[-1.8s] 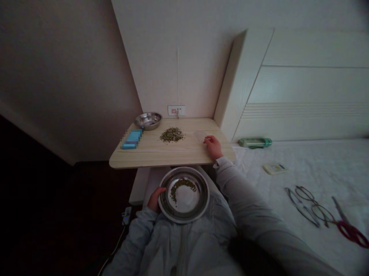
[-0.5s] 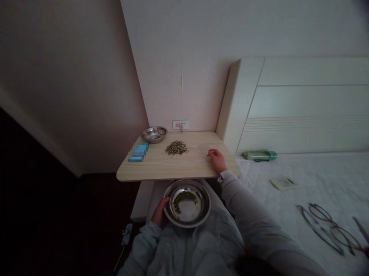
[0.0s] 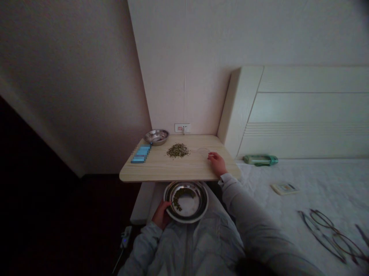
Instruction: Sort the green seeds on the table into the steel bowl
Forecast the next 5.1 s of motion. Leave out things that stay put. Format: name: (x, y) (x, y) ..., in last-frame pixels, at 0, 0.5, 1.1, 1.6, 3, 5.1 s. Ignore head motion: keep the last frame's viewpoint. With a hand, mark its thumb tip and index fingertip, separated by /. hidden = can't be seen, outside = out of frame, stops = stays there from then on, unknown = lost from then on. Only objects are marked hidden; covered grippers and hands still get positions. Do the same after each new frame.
clear plastic protractor: (204, 153) (203, 152) (202, 153) (207, 167) (211, 169) (211, 169)
right hand: (209, 156)/(208, 154) (209, 156)/(208, 154) (209, 156)/(207, 156) (214, 173)/(211, 171) unknown

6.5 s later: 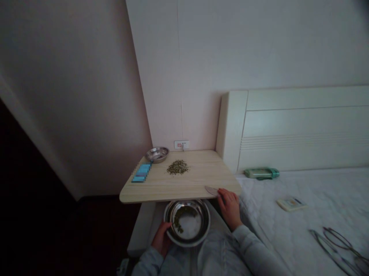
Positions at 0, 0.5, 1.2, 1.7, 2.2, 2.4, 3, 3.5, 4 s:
clear plastic protractor: (213, 191) (211, 184) (200, 169) (200, 170) (199, 170) (200, 170) (192, 164) (189, 166) (186, 167)
right hand: (218, 197)/(218, 192) (216, 188)/(215, 189) (206, 174)/(204, 172) (206, 174)/(204, 172) (206, 174)/(204, 173) (206, 174)/(204, 173) (197, 165)/(195, 163) (195, 168)/(192, 166) (194, 171)/(190, 168)

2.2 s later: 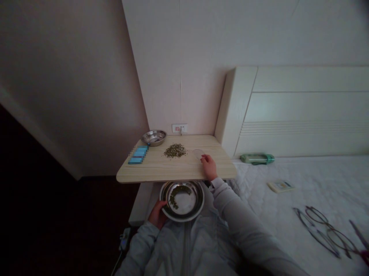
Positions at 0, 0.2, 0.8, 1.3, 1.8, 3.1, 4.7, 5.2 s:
clear plastic protractor: (197, 154) (197, 154) (189, 148) (186, 150) (183, 151) (182, 151) (185, 155) (185, 158)
right hand: (203, 158)/(201, 157) (203, 158)/(201, 157) (195, 149)/(193, 147) (192, 152)/(190, 150) (191, 155)/(187, 152) (189, 157)/(185, 155) (192, 157)/(189, 156) (193, 157)/(189, 157)

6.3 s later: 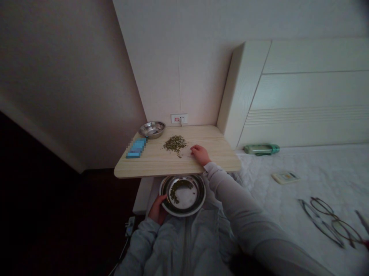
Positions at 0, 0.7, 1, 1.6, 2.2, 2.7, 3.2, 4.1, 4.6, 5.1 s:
clear plastic protractor: (186, 152) (186, 152) (185, 154) (184, 155) (181, 159) (180, 161) (179, 163) (186, 157) (184, 157) (182, 160)
right hand: (193, 150)/(190, 150) (192, 150)/(190, 151) (191, 151)/(189, 153) (192, 154)/(189, 153) (189, 158)/(185, 155) (189, 160)/(185, 158) (187, 162)/(184, 159) (193, 155)/(190, 155) (192, 155)/(188, 153) (190, 159)/(186, 157)

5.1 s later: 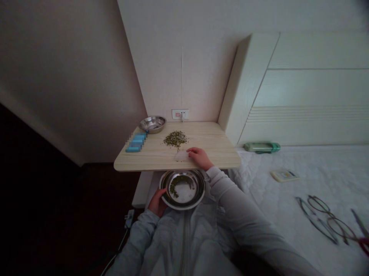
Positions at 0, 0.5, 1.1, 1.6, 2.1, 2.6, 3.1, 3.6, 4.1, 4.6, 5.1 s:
steel bowl with green seeds: (182, 188) (182, 188) (183, 188) (183, 188) (182, 188) (169, 186) (170, 186) (168, 184) (169, 183) (179, 183) (179, 184)
clear plastic protractor: (182, 156) (180, 159) (181, 162) (189, 147) (184, 146) (183, 147) (179, 150) (164, 155) (162, 167) (179, 161) (184, 148)
left hand: (167, 189)/(169, 186) (167, 189)/(170, 187) (167, 189)/(170, 186) (168, 189)/(170, 184) (167, 189)/(170, 186) (157, 191)/(159, 188) (158, 191)/(159, 186) (156, 191)/(157, 184) (158, 190)/(158, 183) (167, 189)/(169, 181) (168, 189)/(168, 181)
right hand: (190, 154)/(186, 152) (189, 156)/(185, 156) (187, 158)/(185, 160) (195, 146)/(193, 143) (191, 147)/(189, 143) (191, 148)/(188, 144) (188, 152)/(185, 148) (172, 155)/(170, 153) (172, 162)/(168, 162) (189, 159)/(186, 158) (192, 149)/(189, 146)

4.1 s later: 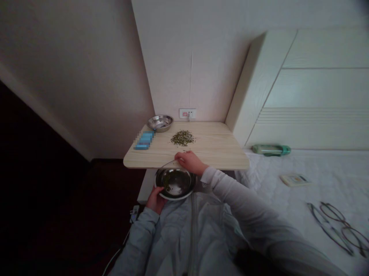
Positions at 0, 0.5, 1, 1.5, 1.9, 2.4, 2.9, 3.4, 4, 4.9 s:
steel bowl with green seeds: (175, 182) (185, 181) (186, 183) (184, 182) (185, 182) (184, 182) (182, 182) (183, 182) (182, 182) (167, 182)
clear plastic protractor: (169, 165) (186, 160) (191, 148) (187, 147) (186, 150) (185, 150) (184, 152) (186, 152) (185, 156) (190, 153)
left hand: (164, 188)/(164, 181) (174, 187)/(175, 179) (174, 187)/(174, 180) (173, 186)/(175, 181) (173, 186)/(175, 180) (173, 186)/(174, 179) (171, 187)/(172, 180) (172, 187)/(173, 181) (172, 187)/(173, 181) (155, 189)/(156, 181)
right hand: (179, 160)/(175, 160) (196, 158)/(193, 157) (198, 149)/(196, 146) (195, 149)/(192, 146) (194, 150)/(192, 148) (193, 149)/(191, 147) (193, 152)/(190, 150) (195, 152)/(192, 150) (194, 156)/(191, 153) (200, 154)/(198, 152)

